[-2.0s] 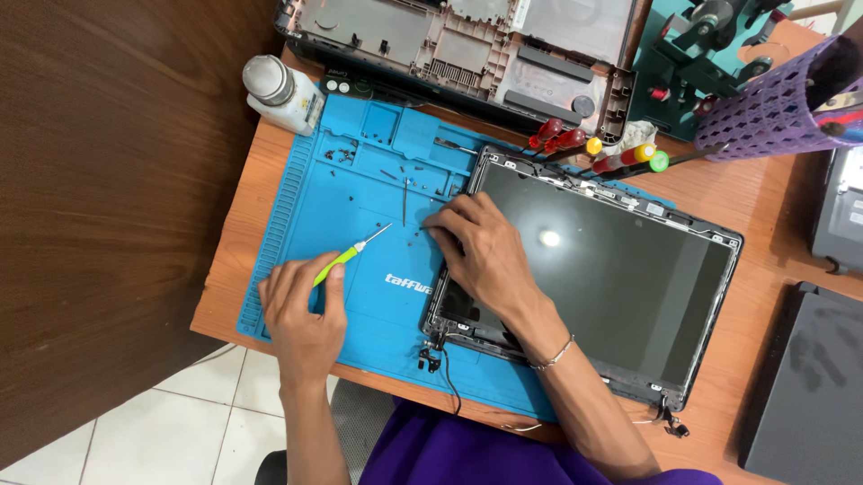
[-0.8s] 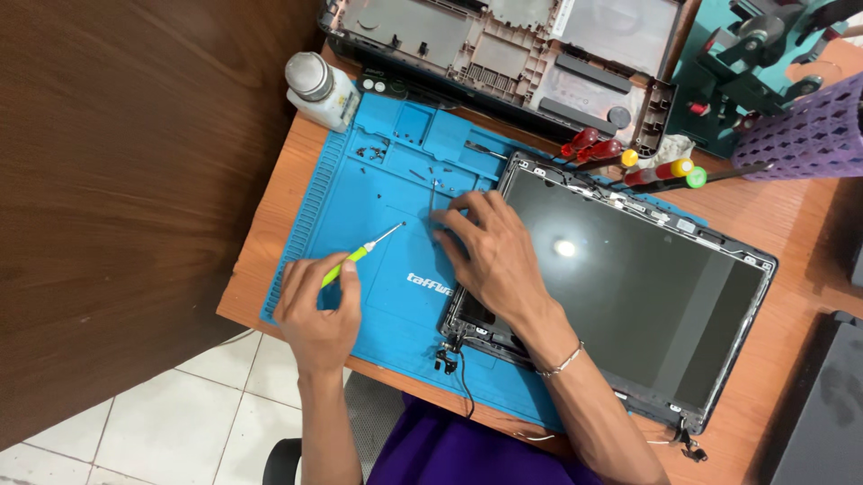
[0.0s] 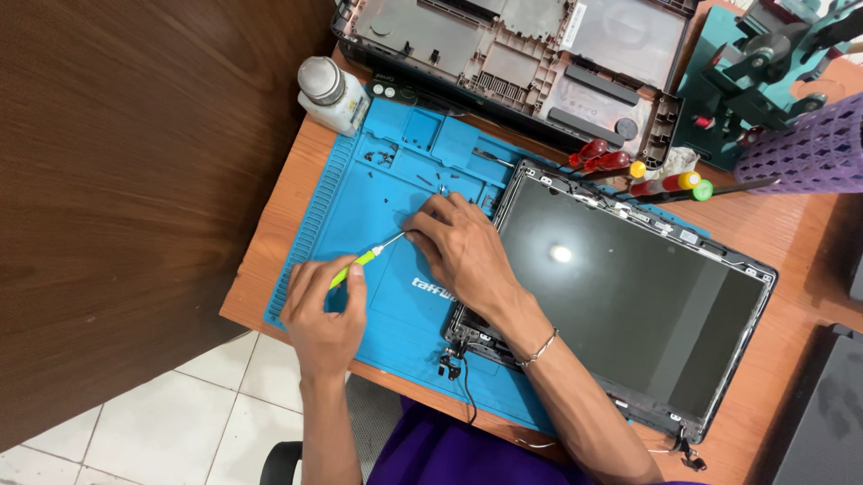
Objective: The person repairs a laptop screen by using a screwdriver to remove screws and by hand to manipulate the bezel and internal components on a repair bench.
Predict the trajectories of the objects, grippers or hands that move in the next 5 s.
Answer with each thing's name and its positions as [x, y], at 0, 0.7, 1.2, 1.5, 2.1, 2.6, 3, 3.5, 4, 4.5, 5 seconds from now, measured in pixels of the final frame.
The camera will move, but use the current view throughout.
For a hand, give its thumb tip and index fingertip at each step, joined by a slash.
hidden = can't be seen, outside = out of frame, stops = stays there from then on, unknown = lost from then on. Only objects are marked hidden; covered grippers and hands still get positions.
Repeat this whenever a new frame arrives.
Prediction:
green precision screwdriver: [364, 257] [350, 244] [410, 276] [444, 294] [496, 319] [568, 341] [633, 361] [787, 339] [795, 291] hidden hidden
tiny black screw: [399, 215] [388, 205] [466, 250] [505, 275] [566, 311] [643, 345] [697, 373] [844, 365] hidden hidden hidden
left hand: [355, 267]/[352, 258] [345, 258]/[340, 248] [399, 284]/[398, 275] [434, 301]/[431, 290] [480, 327]/[480, 312] [550, 345]/[551, 330] [611, 368]/[623, 348] [774, 346]/[762, 336] [774, 281]/[772, 280] [789, 288]/[784, 282] [782, 302]/[807, 296]
right hand: [414, 238]/[412, 229] [416, 236]/[413, 218] [464, 274]/[460, 240] [497, 284]/[494, 270] [549, 311]/[558, 301] [612, 342]/[623, 332] [657, 361]/[665, 355] [752, 343]/[805, 320] [743, 308]/[783, 285] [742, 307]/[775, 286] [742, 309]/[771, 285]

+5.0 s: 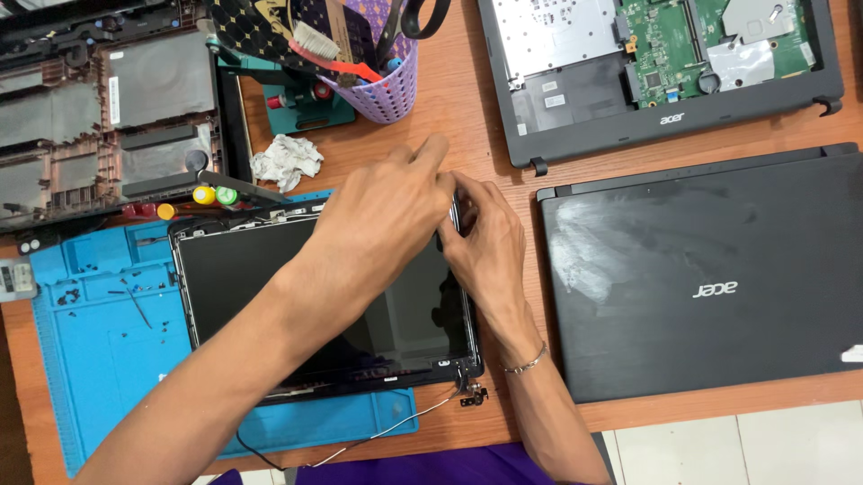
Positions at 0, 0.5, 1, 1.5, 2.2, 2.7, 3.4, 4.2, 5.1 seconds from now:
green precision screwdriver: hidden hidden hidden hidden hidden hidden hidden [146, 391] [85, 393]
left hand: [407, 209]/[420, 190] [401, 205]/[404, 188] [409, 197]/[409, 185] [410, 200]/[410, 189] [410, 201]/[410, 187] [410, 196]/[411, 180] [406, 189]/[408, 177] [138, 403]/[144, 395] [83, 405]/[82, 400]
right hand: [441, 214]/[455, 173] [438, 213]/[452, 174] [438, 214]/[450, 173] [442, 216]/[454, 172] [439, 216]/[451, 171] [436, 214]/[448, 173] [432, 210]/[448, 175] [247, 305]/[256, 279] [139, 337]/[111, 315]

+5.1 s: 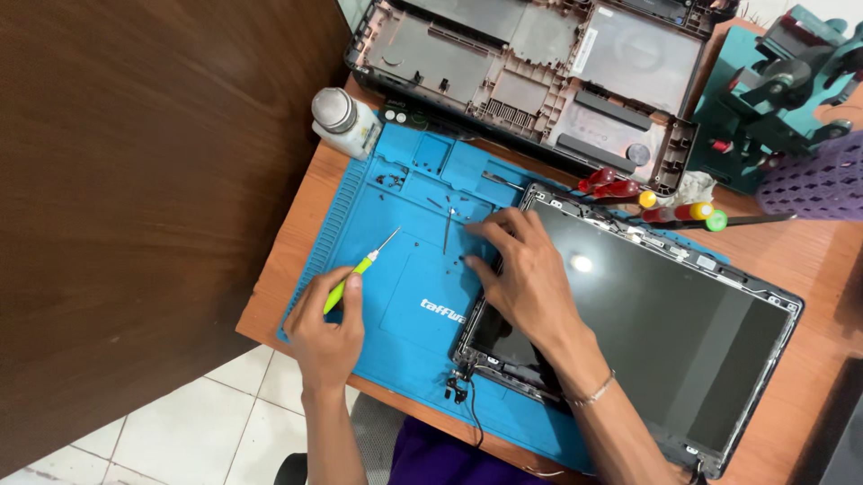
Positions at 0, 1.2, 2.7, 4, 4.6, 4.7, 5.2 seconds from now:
green precision screwdriver: [359, 268] [362, 267] [367, 226] [437, 312] [546, 347] [556, 343] [579, 316]
tiny black screw: hidden hidden hidden [501, 272] [605, 339] [612, 343] [636, 322]
left hand: [355, 279]/[349, 271] [357, 278]/[351, 269] [366, 230]/[362, 219] [427, 321]/[424, 313] [535, 353]/[532, 334] [541, 352]/[539, 333] [570, 322]/[562, 310]
right hand: [469, 262]/[467, 230] [454, 268]/[460, 258] [421, 216]/[420, 174] [495, 278]/[491, 271] [599, 341]/[594, 326] [606, 347]/[601, 330] [618, 343]/[637, 288]

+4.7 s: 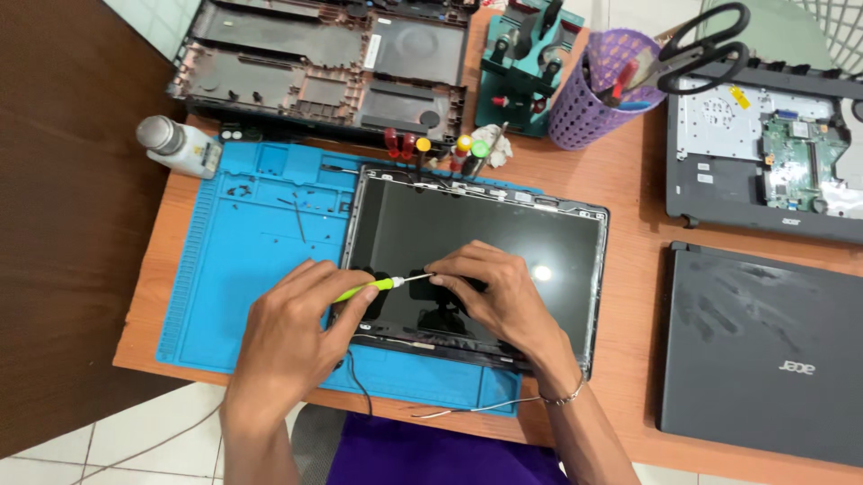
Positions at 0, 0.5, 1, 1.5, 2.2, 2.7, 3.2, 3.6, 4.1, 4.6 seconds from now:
green precision screwdriver: [380, 284] [387, 254] [365, 168] [367, 165] hidden hidden hidden hidden hidden hidden
tiny black screw: [433, 273] [436, 247] hidden hidden hidden hidden hidden hidden hidden hidden
left hand: [367, 294]/[365, 280] [377, 260]/[372, 253] [360, 171]/[343, 172] [361, 168]/[353, 168] [362, 168]/[354, 167] [364, 166]/[356, 165] [358, 165]/[358, 161] [362, 167]/[361, 160] [360, 162]/[374, 154] [357, 168]/[367, 160]
right hand: [437, 281]/[430, 268] [445, 274]/[447, 225] [408, 238]/[406, 196] [401, 233]/[396, 188] stops

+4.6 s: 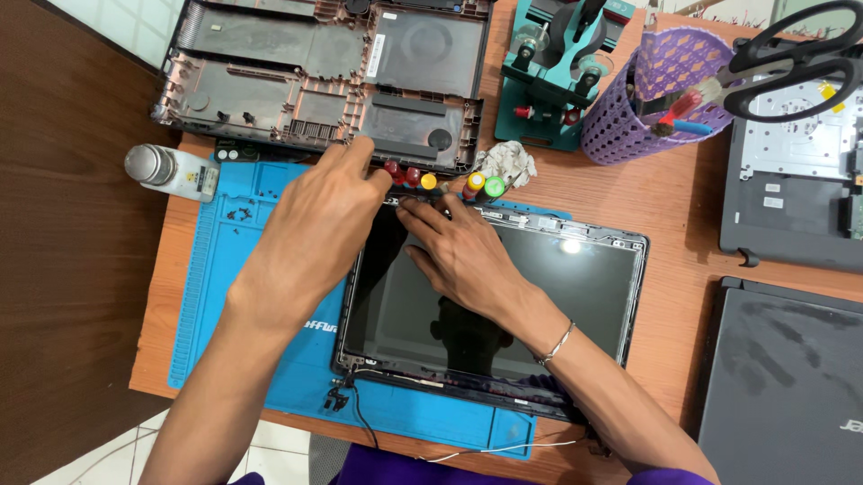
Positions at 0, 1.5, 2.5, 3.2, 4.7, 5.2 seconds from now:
left hand: [358, 200]/[369, 190] [376, 193]/[354, 177] [365, 200]/[370, 186] [367, 202]/[372, 188] [359, 209]/[368, 188] [354, 206]/[358, 192]

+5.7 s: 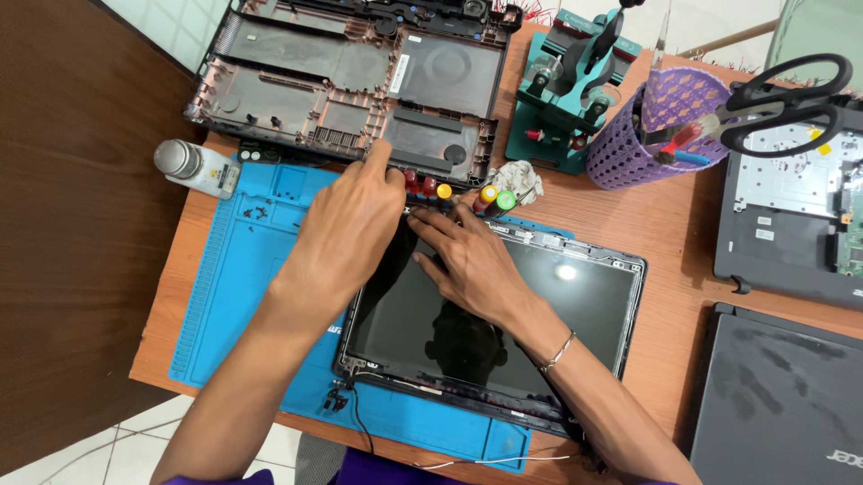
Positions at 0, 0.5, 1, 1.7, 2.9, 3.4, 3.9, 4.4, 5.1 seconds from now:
green precision screwdriver: hidden [301, 247] [210, 303] [201, 266] [200, 281] [213, 304] [277, 372] [323, 385] [399, 367]
tiny black screw: hidden hidden hidden hidden [245, 239] [264, 262] [332, 343] [372, 367] [460, 355]
left hand: [377, 198]/[380, 189] [292, 257]/[285, 254] [206, 313]/[208, 310] [195, 271]/[196, 266] [182, 288]/[194, 293] [197, 313]/[207, 313] [270, 384]/[266, 375] [313, 394]/[309, 388] [385, 376]/[382, 363]
right hand: [422, 261]/[414, 220] [403, 270]/[395, 235] [314, 271]/[305, 248] [267, 235]/[254, 214] [253, 246]/[251, 238] [273, 267]/[275, 259] [346, 345]/[341, 333] [395, 376]/[390, 334] [588, 373]/[599, 340]

